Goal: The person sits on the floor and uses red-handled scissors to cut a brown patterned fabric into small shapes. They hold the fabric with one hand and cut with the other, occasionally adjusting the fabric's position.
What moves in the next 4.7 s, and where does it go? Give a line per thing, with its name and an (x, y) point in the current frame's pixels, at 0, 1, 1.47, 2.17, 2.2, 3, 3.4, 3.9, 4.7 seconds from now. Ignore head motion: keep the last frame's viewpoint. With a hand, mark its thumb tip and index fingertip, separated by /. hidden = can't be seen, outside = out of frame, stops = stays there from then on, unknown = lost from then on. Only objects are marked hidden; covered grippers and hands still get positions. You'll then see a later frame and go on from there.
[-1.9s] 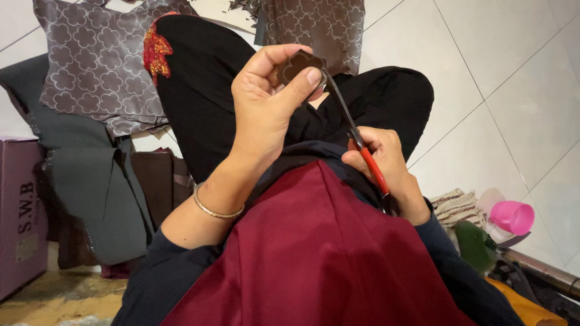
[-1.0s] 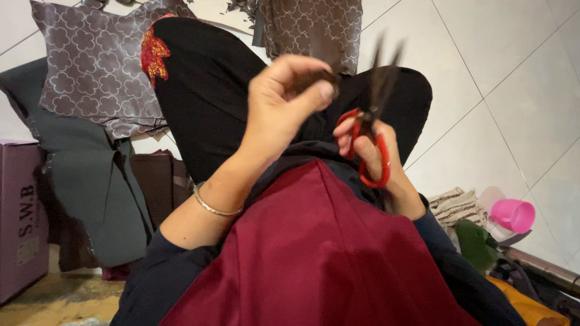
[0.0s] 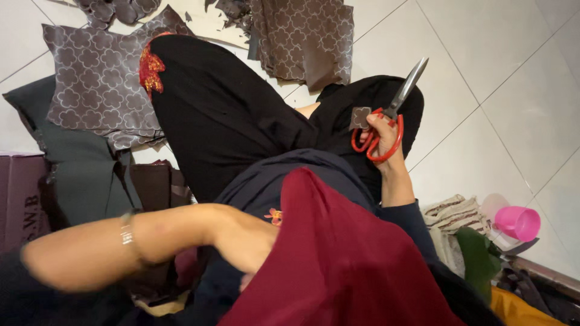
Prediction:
red-handled scissors: (392, 111) (390, 110) (390, 109) (401, 96) (405, 95) (376, 110) (377, 113) (343, 132) (334, 143)
small brown fabric piece with flower outline: (361, 118) (361, 110) (361, 110) (368, 92) (372, 90) (333, 113) (334, 108) (308, 109) (309, 115)
left hand: (255, 279)/(252, 285) (453, 292)/(454, 285) (455, 280)/(456, 271) (300, 205)/(304, 195) (290, 198)/(294, 189) (312, 113)/(306, 100) (326, 126)/(332, 107) (307, 109)/(305, 108) (317, 120)/(311, 107)
right hand: (372, 116)/(369, 121) (373, 108)/(368, 113) (372, 107)/(368, 110) (377, 98)/(376, 102) (380, 97)/(378, 100) (337, 125)/(336, 127) (337, 124)/(333, 127) (336, 162)/(321, 127) (336, 172)/(318, 154)

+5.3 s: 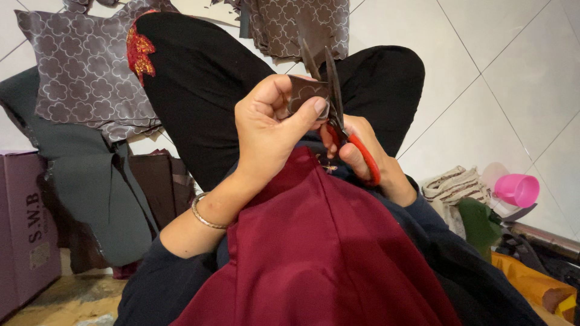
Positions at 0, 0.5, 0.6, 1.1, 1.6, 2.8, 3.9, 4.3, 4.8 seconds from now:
red-handled scissors: (338, 125) (341, 128) (340, 128) (339, 126) (340, 128) (341, 123) (348, 125) (349, 125) (358, 112)
small brown fabric piece with flower outline: (309, 95) (310, 96) (309, 97) (308, 96) (310, 99) (314, 94) (318, 96) (316, 94) (298, 81)
left hand: (317, 101)/(314, 87) (318, 102)/(311, 86) (319, 103)/(312, 87) (320, 97)/(311, 100) (318, 99)/(315, 100) (319, 94)/(317, 96) (324, 96)/(321, 100) (324, 97)/(317, 100) (311, 80)/(309, 77)
right hand: (352, 153)/(324, 140) (359, 159)/(321, 139) (362, 160)/(318, 137) (356, 156)/(313, 126) (361, 158)/(324, 138) (362, 151)/(327, 121) (367, 151)/(332, 111) (377, 160)/(345, 143) (360, 144)/(334, 119)

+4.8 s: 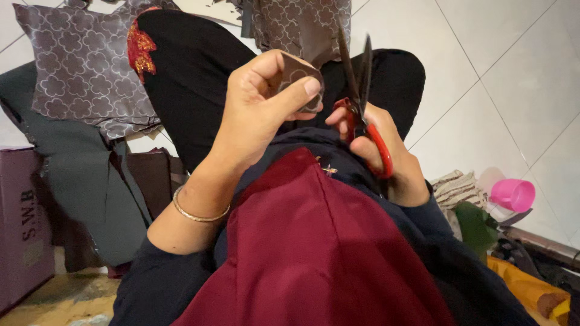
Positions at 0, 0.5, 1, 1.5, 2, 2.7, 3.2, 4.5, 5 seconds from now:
red-handled scissors: (359, 114) (356, 132) (356, 142) (356, 144) (354, 145) (357, 137) (353, 135) stops
small brown fabric piece with flower outline: (301, 81) (292, 71) (307, 72) (305, 77) (303, 80) (312, 82) (329, 97) stops
left hand: (314, 81)/(312, 79) (310, 82)/(309, 46) (319, 88)/(314, 53) (318, 89)/(316, 55) (316, 91)/(316, 62) (324, 95)/(316, 63) (337, 107)/(326, 81) (335, 98)/(329, 98) (337, 102)/(331, 99)
right hand: (361, 146)/(335, 121) (348, 159)/(347, 139) (350, 170)/(349, 153) (353, 174)/(354, 159) (354, 176)/(362, 161) (366, 167)/(339, 141) (369, 156)/(337, 140) (377, 161)/(345, 150) (377, 165)/(348, 152)

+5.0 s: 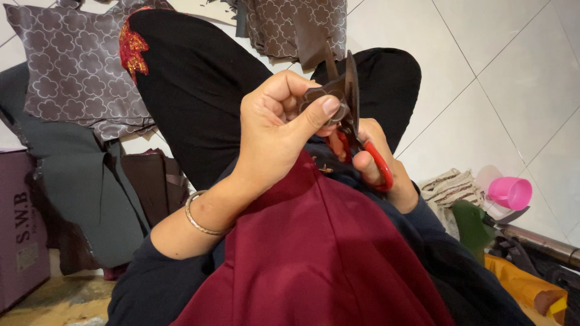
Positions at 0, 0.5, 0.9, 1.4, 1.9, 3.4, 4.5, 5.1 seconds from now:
small brown fabric piece with flower outline: (325, 101) (320, 107) (319, 108) (320, 87) (320, 84) (309, 90) (315, 90) (319, 89)
left hand: (330, 103)/(324, 99) (329, 106)/(325, 102) (329, 109)/(324, 106) (332, 98)/(310, 81) (325, 100)/(296, 105) (326, 96)/(325, 85) (332, 102)/(328, 79) (335, 101)/(327, 75)
right hand: (371, 166)/(343, 153) (379, 166)/(355, 153) (379, 165)/(356, 149) (367, 157)/(347, 149) (356, 157)/(332, 151) (358, 162)/(344, 147) (363, 165)/(347, 153) (363, 163)/(345, 152)

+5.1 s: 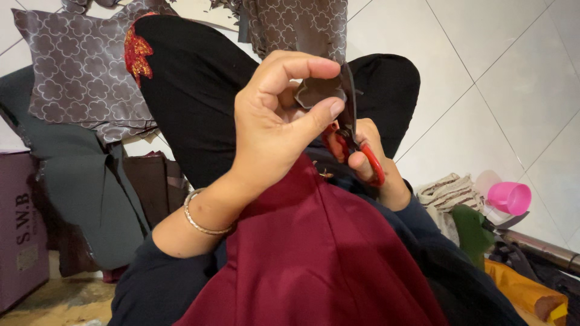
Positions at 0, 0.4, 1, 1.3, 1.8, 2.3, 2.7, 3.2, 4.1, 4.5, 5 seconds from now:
red-handled scissors: (349, 136) (349, 135) (350, 133) (350, 131) (383, 88) (393, 91) (395, 91) (395, 91) (346, 138) (350, 145) (345, 152)
small brown fabric piece with flower outline: (320, 92) (319, 91) (317, 93) (316, 93) (293, 59) (215, 25) (206, 20) (205, 18) (310, 104) (315, 115) (317, 129)
left hand: (336, 104)/(328, 79) (333, 100)/(324, 80) (329, 94)/(323, 86) (327, 92)/(321, 85) (277, 55)/(284, 37) (216, 39)/outside (211, 28)/outside (205, 27)/(194, 7) (319, 111)/(320, 99) (323, 124)/(322, 128) (325, 131)/(317, 138)
right hand: (363, 165)/(345, 155) (364, 165)/(342, 156) (366, 162)/(348, 157) (364, 161)/(347, 157) (384, 114)/(357, 116) (371, 96)/(405, 83) (372, 95)/(409, 82) (372, 95)/(409, 84) (348, 162)/(328, 143) (357, 168)/(332, 151) (359, 176)/(325, 159)

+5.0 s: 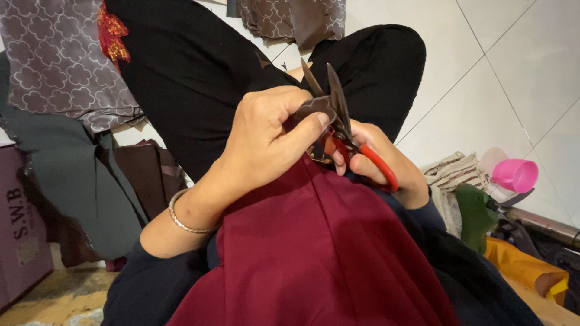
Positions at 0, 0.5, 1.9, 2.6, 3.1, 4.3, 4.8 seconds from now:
red-handled scissors: (344, 137) (345, 139) (347, 144) (345, 143) (344, 141) (382, 89) (377, 91)
left hand: (322, 116)/(313, 124) (321, 118)/(312, 130) (322, 120)/(321, 136) (322, 119)/(322, 133) (320, 122)/(320, 133) outside (290, 15)/outside
right hand: (359, 163)/(323, 143) (363, 168)/(326, 146) (370, 177)/(339, 161) (368, 171)/(345, 165) (370, 167)/(345, 166) (381, 90)/(366, 109) (386, 89)/(361, 110)

